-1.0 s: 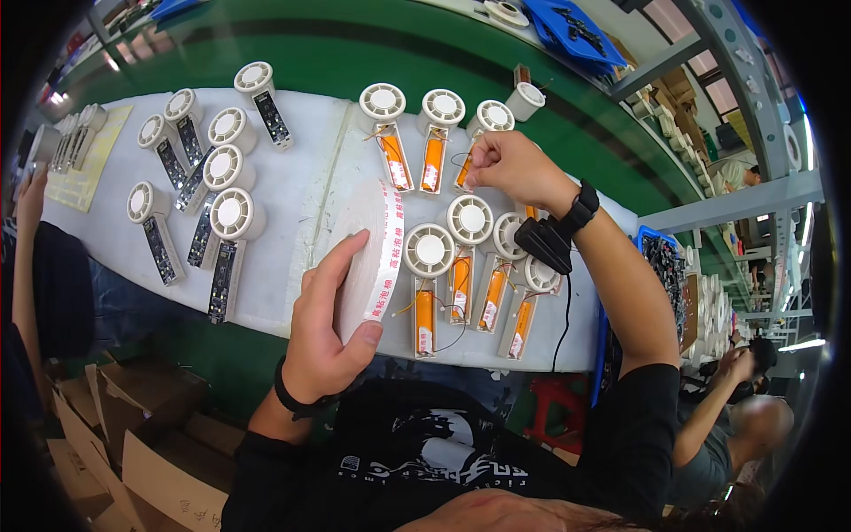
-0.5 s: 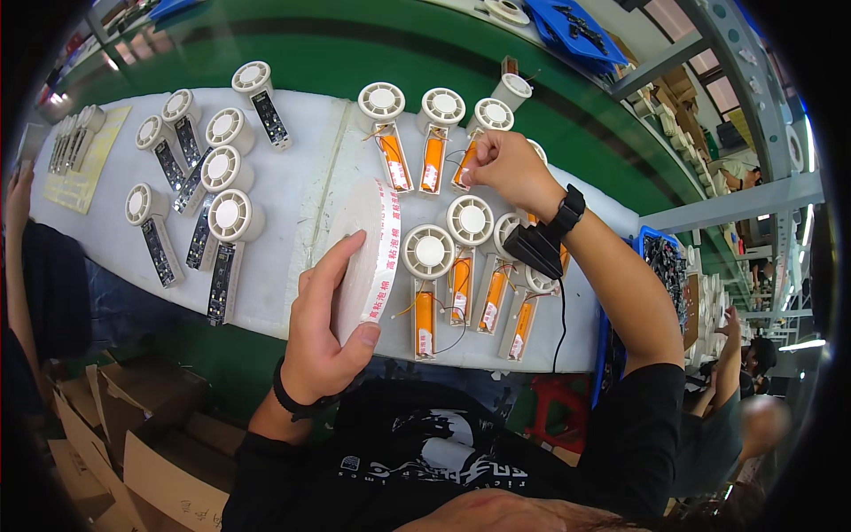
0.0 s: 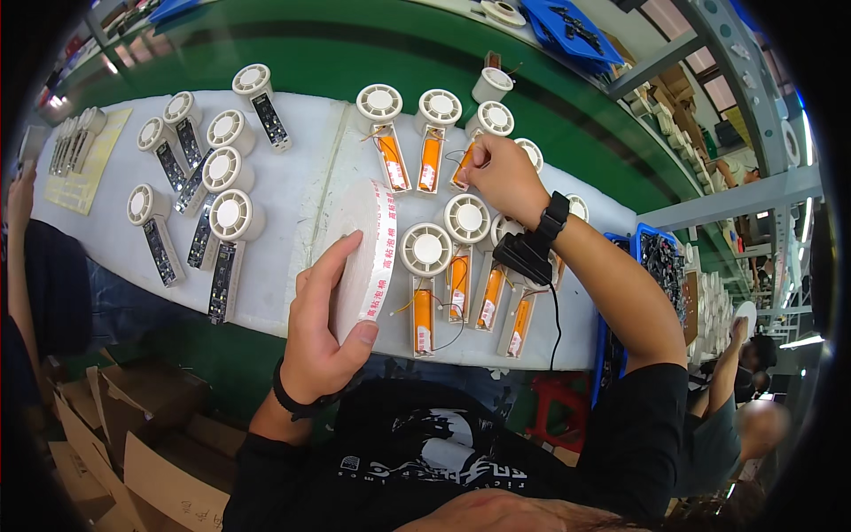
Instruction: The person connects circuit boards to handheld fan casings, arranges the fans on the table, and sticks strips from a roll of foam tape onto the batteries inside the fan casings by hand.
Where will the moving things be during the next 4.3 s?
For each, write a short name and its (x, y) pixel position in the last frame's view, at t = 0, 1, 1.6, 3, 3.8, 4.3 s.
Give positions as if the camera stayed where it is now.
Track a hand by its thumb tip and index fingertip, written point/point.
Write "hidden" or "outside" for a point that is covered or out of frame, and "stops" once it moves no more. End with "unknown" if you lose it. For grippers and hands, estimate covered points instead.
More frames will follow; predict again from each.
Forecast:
roll of white foam tape with red print: (362, 259) (361, 268) (361, 262) (336, 256) (305, 292) (286, 291)
white handheld fan casing with orange battery: (492, 80) (492, 80) (492, 80) (492, 80) (330, 126) (317, 217)
left hand: (371, 324)/(350, 240) (371, 334)/(349, 244) (376, 339)/(354, 248) (379, 315)/(353, 254) (376, 354)/(319, 309) (341, 337)/(265, 260)
right hand: (467, 172)/(481, 169) (470, 165)/(472, 160) (469, 181)/(469, 180) (453, 80)/(449, 67) (275, 90)/(338, 85) (343, 289)/(312, 254)

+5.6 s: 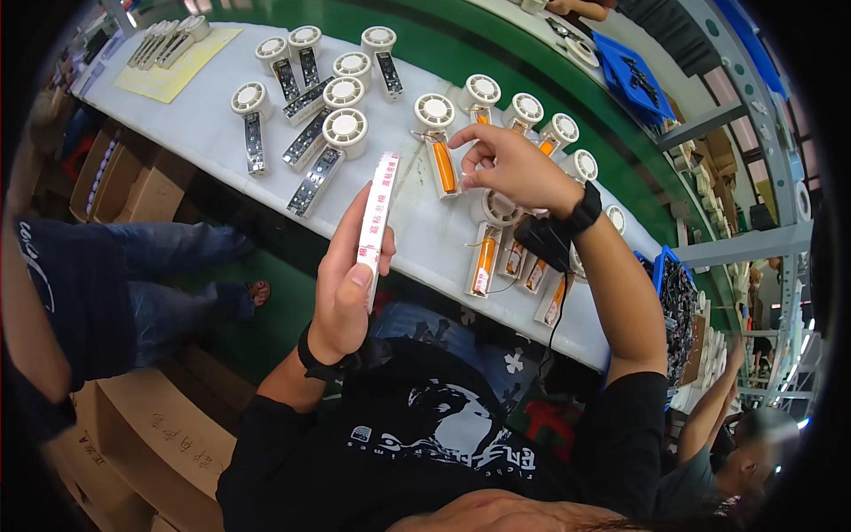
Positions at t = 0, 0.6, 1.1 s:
left hand: (363, 256)/(372, 186) (369, 250)/(374, 188) (385, 265)/(380, 184)

